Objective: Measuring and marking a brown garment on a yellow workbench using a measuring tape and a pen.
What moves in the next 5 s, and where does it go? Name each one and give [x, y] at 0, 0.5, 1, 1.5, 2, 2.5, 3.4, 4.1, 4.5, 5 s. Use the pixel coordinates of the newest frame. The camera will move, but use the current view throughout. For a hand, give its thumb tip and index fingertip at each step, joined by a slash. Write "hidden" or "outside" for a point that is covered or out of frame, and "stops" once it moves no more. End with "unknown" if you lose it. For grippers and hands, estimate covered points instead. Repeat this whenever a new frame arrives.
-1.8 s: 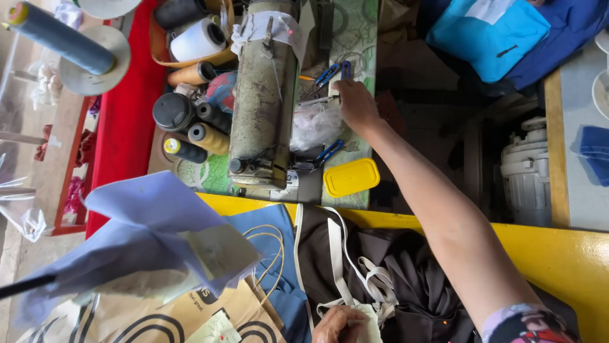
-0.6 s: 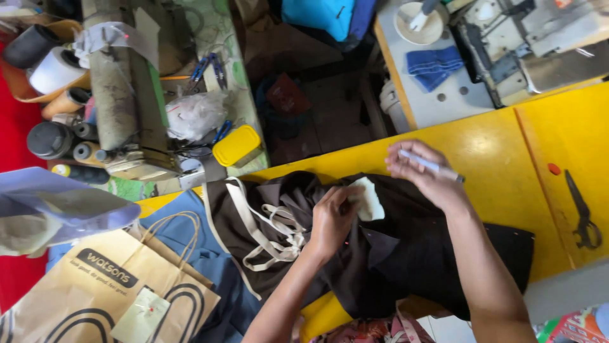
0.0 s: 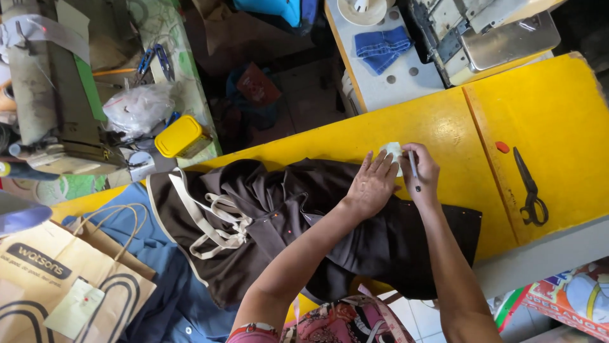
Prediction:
ballpoint pen: [414, 170] [412, 170] [429, 156] [420, 161] [420, 160] [422, 159] [425, 160] stops
right hand: [402, 158]/[403, 147] [402, 155]/[402, 148] [396, 154]/[395, 151] [391, 159]/[391, 157] [392, 157]/[392, 157] [394, 157]/[394, 156] [398, 157]/[398, 156] stops

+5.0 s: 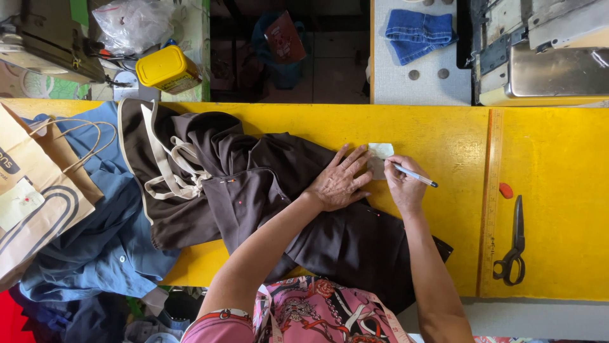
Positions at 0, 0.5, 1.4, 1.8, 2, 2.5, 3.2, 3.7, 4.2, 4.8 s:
small pale paper note: [380, 159] [380, 160] [380, 159] [379, 166] [378, 169] [446, 176] [515, 149] [506, 154] [339, 151] [166, 155]
ballpoint pen: [414, 174] [417, 175] [416, 175] [401, 169] [408, 170] [387, 173] [487, 160] [445, 168] [382, 180] [251, 158]
left hand: [373, 194]/[374, 172] [374, 193]/[380, 168] [374, 193]/[380, 169] [375, 197]/[374, 175] [381, 191]/[376, 167] [343, 158]/[345, 150] [287, 172]/[291, 168] [299, 180]/[302, 177] [291, 180]/[279, 138] [180, 144]/[191, 148]
right hand: [387, 161]/[388, 160] [388, 161]/[389, 161] [390, 160]/[391, 159] [392, 153]/[400, 144] [396, 151]/[400, 145] [364, 148]/[372, 142] [486, 149]/[493, 153] [496, 161]/[513, 151] [353, 147]/[372, 137] [216, 137]/[217, 124]

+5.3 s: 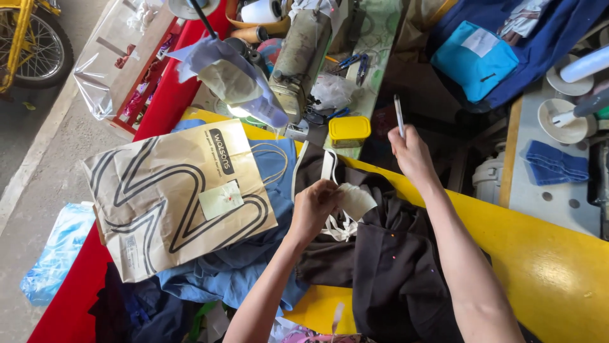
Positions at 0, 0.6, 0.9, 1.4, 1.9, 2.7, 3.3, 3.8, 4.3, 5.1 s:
small pale paper note: [355, 201] [302, 226] [303, 229] [299, 209] [285, 169] [221, 105] [222, 109] [228, 110] [226, 110] [230, 114]
ballpoint pen: [400, 118] [355, 102] [343, 102] hidden hidden hidden hidden hidden hidden hidden
left hand: [342, 198]/[339, 190] [293, 223]/[292, 224] [292, 226]/[292, 226] [290, 205]/[288, 206] [280, 158]/[273, 157] [212, 90]/[213, 89] [220, 97]/[219, 92] [223, 99]/[222, 91] [218, 99]/[217, 90] [220, 101]/[217, 100]
right hand: [390, 130]/[392, 142] [357, 106]/[353, 98] [347, 103]/[343, 101] [329, 100]/[327, 92] [296, 163]/[288, 138] [224, 82]/[231, 76] [246, 83]/[238, 76] [251, 91]/[235, 84] [258, 83]/[251, 84] [245, 94]/[238, 91]

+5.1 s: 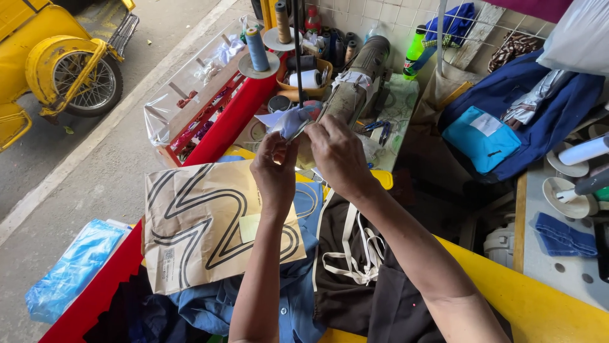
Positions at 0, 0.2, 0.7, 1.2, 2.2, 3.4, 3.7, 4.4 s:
small pale paper note: [303, 149] [302, 150] [308, 154] [307, 150] [286, 136] stops
dark brown pinned garment: [404, 303] [404, 303] [404, 303] [404, 303] [404, 303] outside outside outside
left hand: [294, 138]/[291, 137] [296, 139]/[293, 139] [297, 139]/[295, 142] [295, 142]/[294, 144] [289, 151]/[265, 140] outside/[475, 327] outside/[463, 327] [380, 304]/[361, 287]
right hand: [311, 136]/[307, 133] [310, 137]/[306, 134] [308, 132]/[306, 134] [309, 131]/[306, 134] [403, 258]/[387, 240] outside outside outside/[510, 328]

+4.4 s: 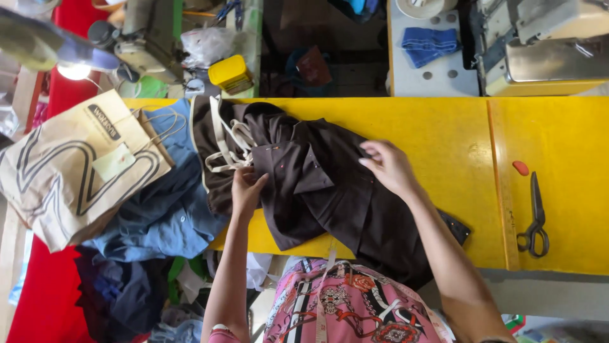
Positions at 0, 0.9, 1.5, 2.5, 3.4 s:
dark brown pinned garment: [343, 195] [324, 203] [316, 200] [269, 151] [262, 151]
left hand: [268, 175]/[252, 169] [254, 162]/[257, 162] [257, 164]/[254, 160] [255, 160]/[254, 162] [250, 162]/[256, 160]
right hand: [361, 160]/[363, 144] [280, 173]/[280, 171] [295, 150]/[292, 151] outside outside

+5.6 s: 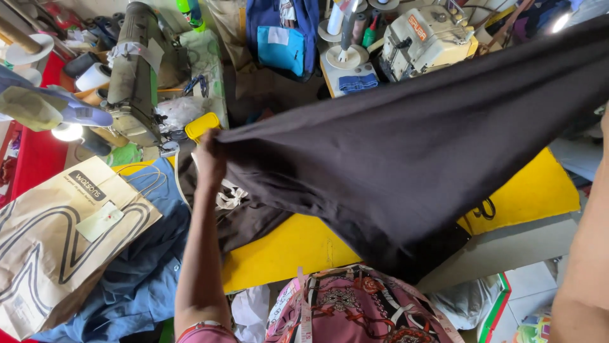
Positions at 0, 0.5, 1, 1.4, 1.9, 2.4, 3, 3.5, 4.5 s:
dark brown pinned garment: [390, 152] [318, 173] [323, 213] [297, 227] [292, 221] [292, 221] [292, 221] [299, 217] [299, 210]
left hand: [220, 143]/[220, 130] [59, 143]/[61, 143] [162, 140]/[150, 142] [216, 170]/[204, 174] [331, 161]/[330, 138] [343, 164]/[335, 148] [354, 145]/[348, 142] [358, 141]/[353, 137] [291, 150]/[284, 134]

